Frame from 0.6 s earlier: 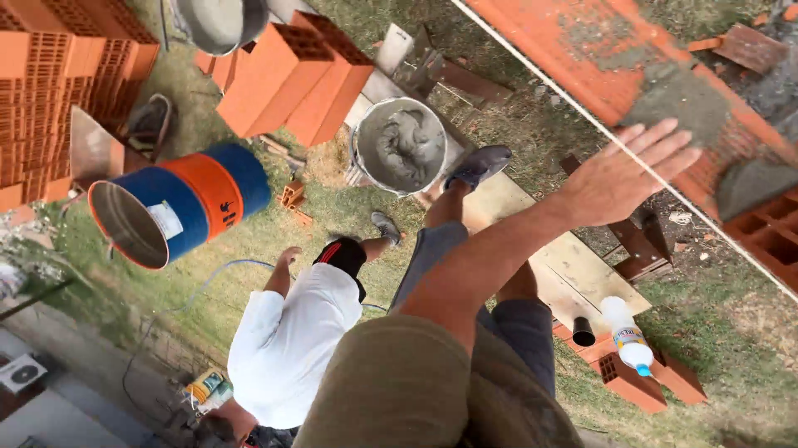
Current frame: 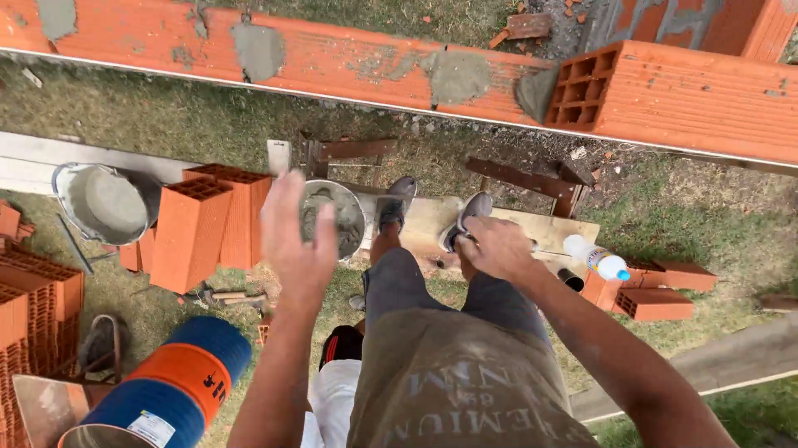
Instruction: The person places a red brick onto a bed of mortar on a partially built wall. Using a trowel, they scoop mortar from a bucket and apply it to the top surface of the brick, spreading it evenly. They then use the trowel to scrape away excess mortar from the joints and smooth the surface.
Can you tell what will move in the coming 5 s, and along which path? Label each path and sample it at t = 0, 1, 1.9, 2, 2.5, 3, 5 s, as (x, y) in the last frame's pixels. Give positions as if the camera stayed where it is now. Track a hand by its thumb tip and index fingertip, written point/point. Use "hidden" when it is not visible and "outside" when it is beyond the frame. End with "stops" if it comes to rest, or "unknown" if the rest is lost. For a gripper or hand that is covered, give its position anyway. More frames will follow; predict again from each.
metal bricklaying trowel: (471, 224) (585, 184) (645, 180) (635, 203) (620, 185) (596, 193) outside
left hand: (333, 208)/(310, 181) (640, 125)/(673, 34) (674, 132)/(743, 56) (671, 129)/(743, 55) (668, 132)/(723, 34) (665, 133)/(711, 35) (675, 130)/(709, 41)
right hand: (463, 239)/(468, 229) (619, 196)/(634, 204) (687, 198)/(708, 221) (690, 204)/(700, 215) (658, 202)/(681, 218) (643, 193)/(649, 203) outside

